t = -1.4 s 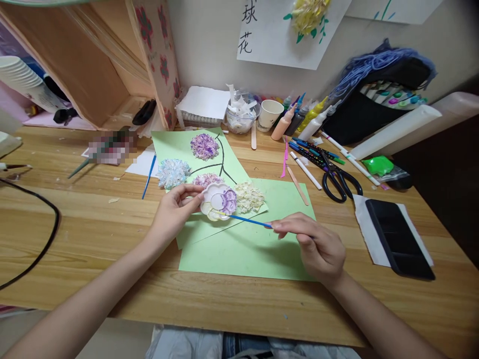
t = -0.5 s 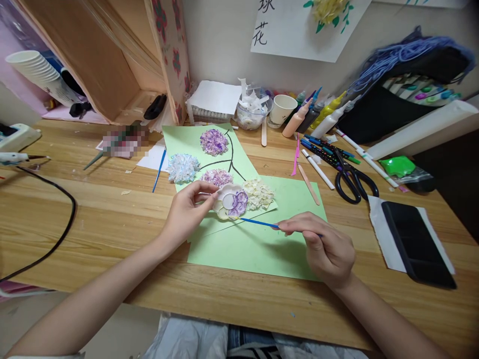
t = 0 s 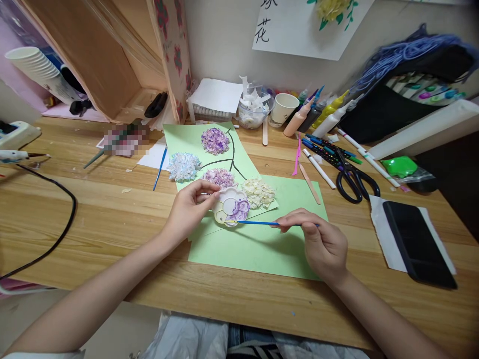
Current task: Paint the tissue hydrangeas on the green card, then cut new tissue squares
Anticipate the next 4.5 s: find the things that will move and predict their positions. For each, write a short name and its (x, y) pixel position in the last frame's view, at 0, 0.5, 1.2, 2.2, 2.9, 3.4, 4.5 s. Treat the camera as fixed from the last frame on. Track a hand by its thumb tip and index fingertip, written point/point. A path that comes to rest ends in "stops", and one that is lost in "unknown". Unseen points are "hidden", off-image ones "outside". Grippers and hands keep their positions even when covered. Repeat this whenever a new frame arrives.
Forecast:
white flower-shaped paint palette: (231, 207) (230, 207) (226, 201) (225, 201) (226, 201) (221, 198) (195, 178)
thin blue paintbrush: (262, 223) (271, 213) (305, 216) hidden (305, 215) (319, 205) (287, 180)
left hand: (223, 193)/(219, 190) (223, 193)/(218, 189) (218, 188)/(213, 183) (219, 188)/(213, 182) (219, 188)/(213, 183) (213, 183)/(208, 181) (182, 162)/(180, 165)
right hand: (303, 223)/(282, 225) (322, 206)/(298, 209) (354, 233)/(325, 225) unknown

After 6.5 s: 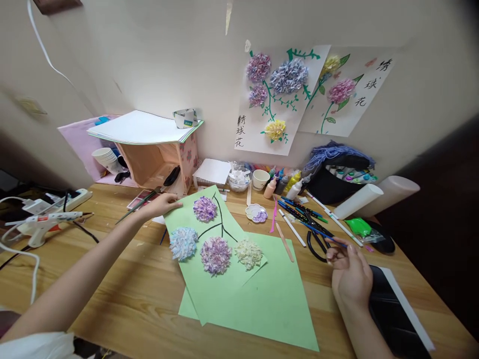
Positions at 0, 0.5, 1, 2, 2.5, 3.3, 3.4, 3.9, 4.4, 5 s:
thin blue paintbrush: (323, 234) (302, 234) (278, 230) (265, 226) stops
green card with tissue hydrangeas: (213, 247) (185, 254) (185, 241) (197, 256) (192, 251) stops
green-handled makeup brush: (141, 203) (141, 203) (141, 203) (141, 203) (136, 207) (224, 212) (244, 196) (238, 198) (228, 196) (228, 202)
left hand: (187, 207)/(182, 209) (137, 249)/(134, 247) (140, 247)/(138, 245) (145, 265)/(145, 270) (129, 218)/(129, 219) (188, 237)/(198, 242) (177, 225)/(188, 227) (155, 218)/(164, 223) (155, 219)/(164, 225) (150, 221)/(159, 229)
right hand: (349, 245)/(337, 240) (322, 242)/(311, 238) (288, 243)/(281, 235) (277, 234)/(272, 230) (235, 221)/(227, 219) (221, 214)/(216, 211) (237, 201)/(231, 199) (231, 199)/(228, 199) (227, 198)/(223, 197) (225, 203)/(219, 202)

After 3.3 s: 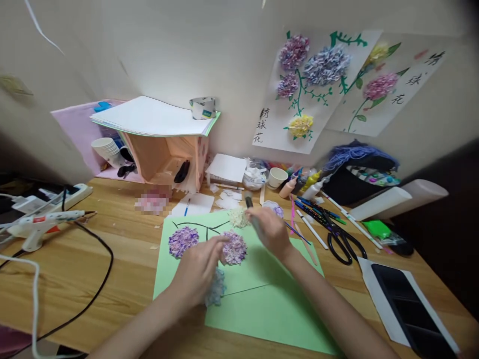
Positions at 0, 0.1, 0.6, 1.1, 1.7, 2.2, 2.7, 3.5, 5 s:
green-handled makeup brush: (253, 214) (273, 197) (266, 198) (257, 196) (261, 203) (249, 199) (253, 185) (269, 187) (262, 194)
left hand: (219, 243)/(226, 247) (203, 229)/(212, 230) (174, 220)/(183, 225) (173, 221)/(182, 227) (168, 224)/(177, 231) (170, 225)/(179, 233) (171, 225)/(180, 233) (173, 225)/(181, 233) (166, 225)/(176, 234)
right hand: (251, 217)/(243, 214) (269, 203)/(260, 201) (260, 200)/(254, 200) (259, 200)/(252, 198) (258, 206)/(250, 204) (247, 204)/(242, 204) (245, 188)/(243, 190) (264, 190)/(261, 195) (270, 193)/(269, 200)

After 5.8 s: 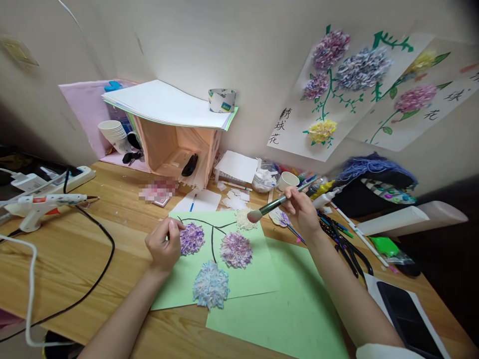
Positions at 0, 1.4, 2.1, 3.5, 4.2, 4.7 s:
green card with tissue hydrangeas: (216, 256) (216, 256) (215, 248) (237, 266) (271, 270) (271, 272)
green-handled makeup brush: (278, 202) (171, 191) stops
left hand: (174, 223)/(184, 232) (157, 234)/(159, 240) (175, 250)/(173, 243) (199, 272)/(198, 266) (239, 265)/(232, 265) (245, 223)/(237, 233)
right hand: (286, 190)/(280, 200) (244, 200)/(234, 197) (283, 254)/(274, 247) (336, 255)/(327, 249) (331, 241)/(330, 244) (324, 238)/(323, 241)

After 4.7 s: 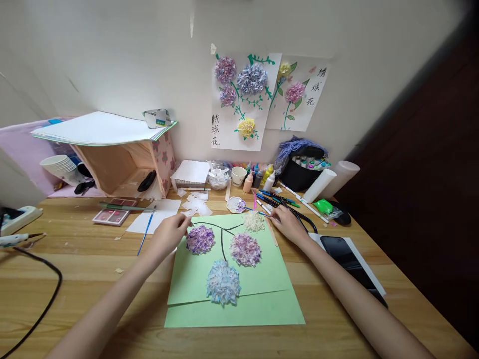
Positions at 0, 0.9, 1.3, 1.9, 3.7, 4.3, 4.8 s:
white flower-shaped paint palette: (237, 204) (237, 204) (237, 204) (235, 206) (169, 208) stops
thin blue paintbrush: (256, 211) (170, 224) (159, 226) stops
white marker pen: (266, 209) (266, 209) (266, 209) (266, 209) hidden (271, 216) (267, 246)
left hand: (191, 218)/(189, 230) (140, 237)/(138, 243) (139, 234)/(136, 242) (135, 231)/(132, 240) (137, 229)/(146, 235) unknown
right hand: (272, 216)/(273, 219) (178, 234)/(176, 234) (165, 226)/(170, 228) (239, 215)/(232, 198) (234, 197)/(232, 200) (277, 221)/(280, 224) (280, 245)/(282, 249)

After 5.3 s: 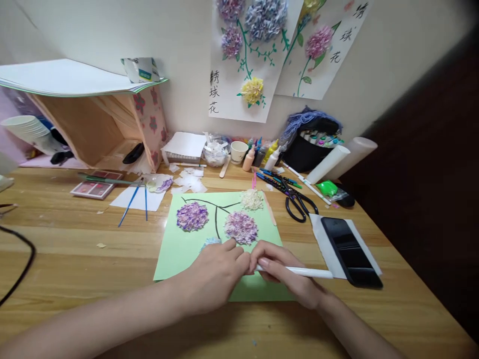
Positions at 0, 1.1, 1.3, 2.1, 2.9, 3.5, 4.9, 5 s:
green card with tissue hydrangeas: (218, 230) (215, 227) (211, 219) (235, 209) (204, 225) (208, 227) stops
white marker pen: (296, 271) (293, 225) (294, 225) (306, 214) (284, 232) (273, 217) stops
left hand: (237, 274)/(246, 280) (172, 230)/(173, 232) (167, 221)/(168, 224) (196, 212)/(180, 222) (158, 217)/(157, 224) (178, 233)/(178, 239) (235, 266)/(238, 269) (237, 266)/(238, 266)
right hand: (261, 263)/(255, 276) (276, 216)/(281, 216) (276, 216)/(281, 216) (289, 208)/(303, 208) (271, 219)/(280, 225) (252, 212)/(254, 210) (254, 210)/(260, 219) (255, 209)/(261, 217)

